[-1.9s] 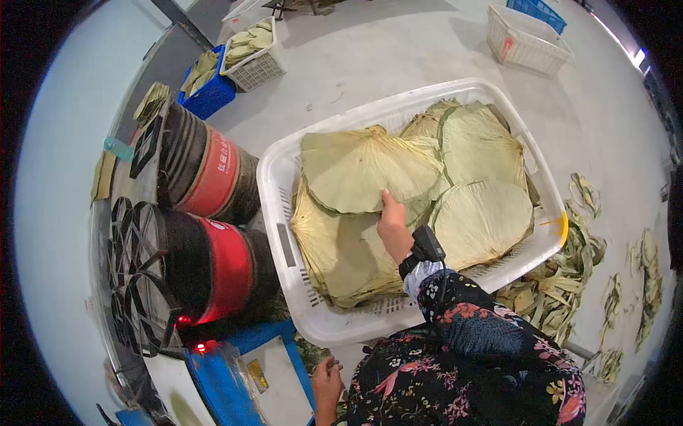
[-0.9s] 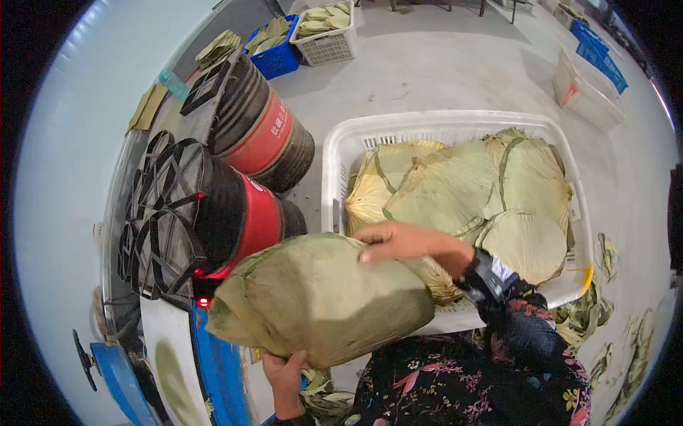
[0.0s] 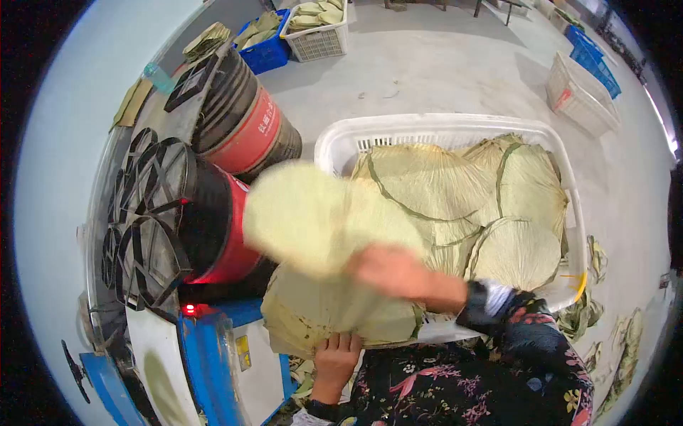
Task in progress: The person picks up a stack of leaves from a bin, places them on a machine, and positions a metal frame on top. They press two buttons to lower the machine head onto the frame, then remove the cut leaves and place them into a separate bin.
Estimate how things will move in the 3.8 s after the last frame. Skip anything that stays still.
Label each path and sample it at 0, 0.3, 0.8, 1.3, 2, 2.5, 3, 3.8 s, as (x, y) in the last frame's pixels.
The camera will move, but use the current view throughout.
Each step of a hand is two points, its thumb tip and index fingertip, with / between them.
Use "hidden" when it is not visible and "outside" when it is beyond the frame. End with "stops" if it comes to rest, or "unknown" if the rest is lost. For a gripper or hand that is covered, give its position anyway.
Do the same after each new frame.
stack of dried lotus leaves: (331, 311) (331, 304) (335, 304) (336, 305) (323, 304) (203, 355) outside outside
left hand: (352, 347)/(351, 341) (351, 356)/(348, 346) (321, 339)/(303, 334) (320, 344)/(306, 340) (299, 349)/(305, 334) (251, 414)/outside outside outside
right hand: (373, 273)/(358, 264) (350, 341)/(333, 332) (368, 290)/(357, 278) (440, 172)/(450, 154) (353, 347)/(338, 341) outside/(273, 400) outside outside

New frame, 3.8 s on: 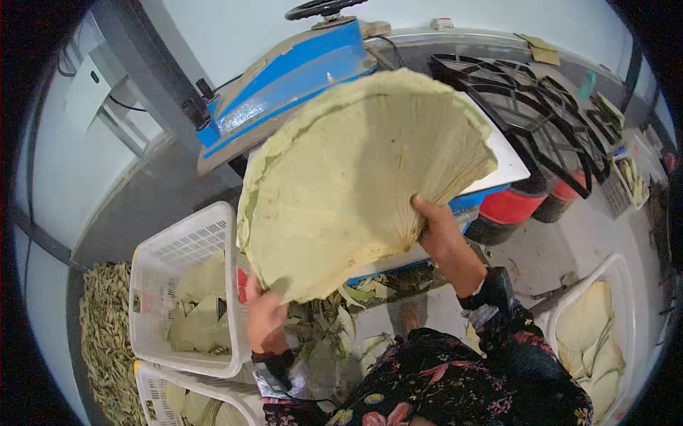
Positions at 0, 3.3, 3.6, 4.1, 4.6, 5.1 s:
stack of dried lotus leaves: (357, 181) hidden (375, 158) (356, 171) (360, 169) (364, 167)
fan-shaped black metal cutting frame: (605, 119) hidden (502, 67) (365, 140) (368, 152) (369, 155)

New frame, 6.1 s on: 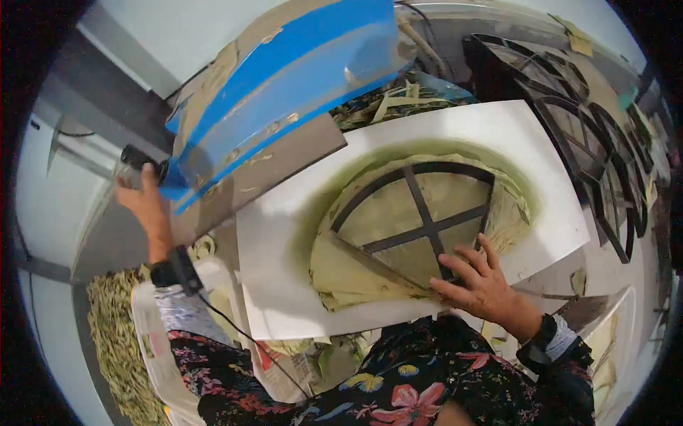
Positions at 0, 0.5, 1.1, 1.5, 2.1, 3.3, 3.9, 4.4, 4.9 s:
stack of dried lotus leaves: (416, 226) (416, 226) (416, 226) (416, 226) (416, 226) (416, 226) (409, 214) (403, 244) (421, 224)
fan-shaped black metal cutting frame: (422, 226) (420, 218) (468, 221) (468, 221) (468, 221) (468, 221) (468, 221) (468, 221) (428, 228)
blue swing-arm press head: (277, 101) (285, 87) (296, 143) (336, 142) (383, 153) (315, 153) (268, 92) stops
left hand: (145, 167)/(126, 168) (140, 148)/(143, 155) (116, 267)/(135, 240) (125, 232)/(145, 217) (214, 282)/(217, 258) (138, 277)/(125, 253) (464, 293)/(467, 247) (406, 362)/(400, 334) (403, 393)/(390, 382)
right hand: (452, 294)/(434, 281) (448, 292)/(430, 278) (444, 334)/(445, 296) (495, 391)/(453, 291) (579, 243)/(556, 254) (476, 244)/(490, 192) (506, 197)/(506, 183) (488, 219)/(477, 193) (420, 243)/(412, 228)

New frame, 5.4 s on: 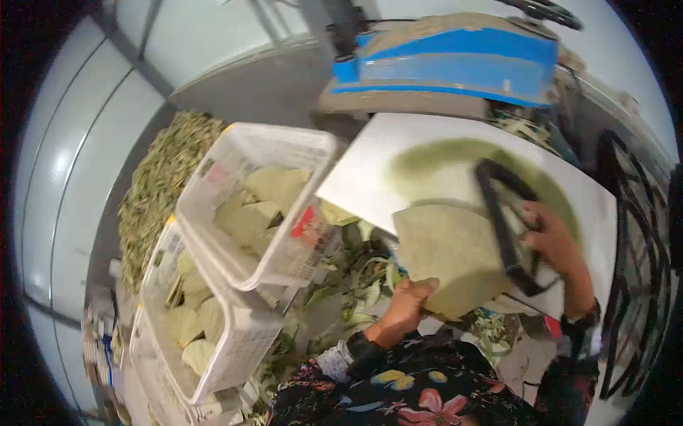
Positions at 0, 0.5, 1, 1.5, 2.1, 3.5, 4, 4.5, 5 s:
stack of dried lotus leaves: (454, 256) (242, 244) (199, 320) (211, 314) hidden hidden hidden hidden hidden
stack of dried lotus leaves: hidden hidden hidden hidden hidden hidden hidden (569, 393) (516, 320)
fan-shaped black metal cutting frame: (514, 227) (541, 237) (561, 245) (577, 252) stops
left hand: (433, 281)/(434, 272) (230, 277)/(230, 265) (193, 336)/(195, 334) (197, 298)/(189, 288) (417, 419)/(432, 417) outside outside outside (330, 323)/(385, 287)
right hand: (526, 239)/(528, 211) (566, 229)/(575, 213) (492, 221)/(499, 206) (452, 259)/(458, 246) outside outside unknown

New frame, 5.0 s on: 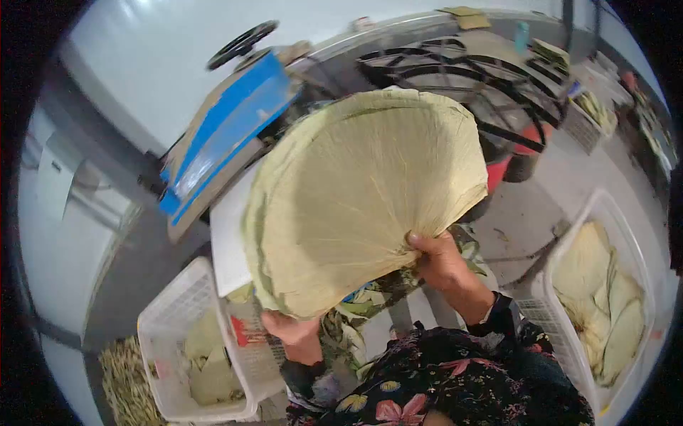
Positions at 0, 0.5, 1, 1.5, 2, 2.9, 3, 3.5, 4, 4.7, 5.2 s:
stack of dried lotus leaves: (363, 197) (256, 204) (290, 181) (298, 175) (306, 162) (291, 181) (291, 182) (290, 185) (294, 184) (292, 174) (294, 175)
fan-shaped black metal cutting frame: (392, 138) (392, 138) (392, 138) (392, 138) (387, 137) (308, 162) (299, 171) (296, 175) (298, 175) (302, 177) (292, 172)
left hand: (267, 322)/(272, 270) (220, 271)/(210, 258) (247, 225)/(232, 214) (319, 205)/(313, 195) (311, 196)/(309, 190) (323, 214)/(317, 203) (323, 215)/(318, 204) (323, 224)/(319, 207) (322, 220)/(314, 206) (311, 212)/(308, 193) (293, 215)/(292, 196)
right hand: (409, 237)/(405, 213) (291, 218)/(289, 206) (308, 199)/(313, 188) (334, 195)/(336, 190) (396, 146)/(394, 137) (321, 155)/(322, 150) (309, 165)/(312, 162) (305, 169)/(306, 167) (306, 171)/(310, 168) (318, 179)/(315, 172) (312, 182)/(302, 165)

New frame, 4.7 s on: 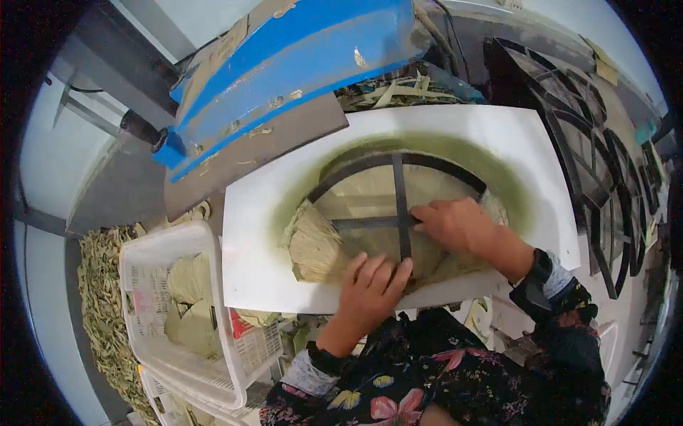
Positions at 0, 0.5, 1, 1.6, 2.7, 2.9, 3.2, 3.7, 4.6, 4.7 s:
stack of dried lotus leaves: (393, 218) (395, 220) (395, 220) (395, 220) (395, 220) (395, 220) (395, 220) (395, 220) (397, 226) (364, 248)
fan-shaped black metal cutting frame: (399, 217) (396, 219) (401, 216) (416, 223) hidden hidden hidden (456, 233) stops
blue swing-arm press head: (288, 80) (288, 80) (293, 67) (293, 118) (419, 163) (420, 164) (412, 167) (317, 132) (270, 74) (270, 74)
left hand: (396, 285)/(406, 263) (372, 290)/(384, 270) (136, 106)/(135, 112) (110, 220)/(120, 191) (168, 257)/(171, 213) (182, 256)/(181, 218) (180, 249)/(174, 225) (129, 236)/(114, 211) (392, 318)/(396, 284) (349, 349)/(339, 321)
right hand: (422, 230)/(420, 214) (421, 255)/(419, 221) (410, 295)/(396, 277) (397, 310)/(396, 278) (531, 275)/(503, 299) (530, 276)/(499, 296) (519, 280)/(487, 298) (476, 250)/(507, 206) (487, 251)/(480, 205) (452, 261)/(436, 225)

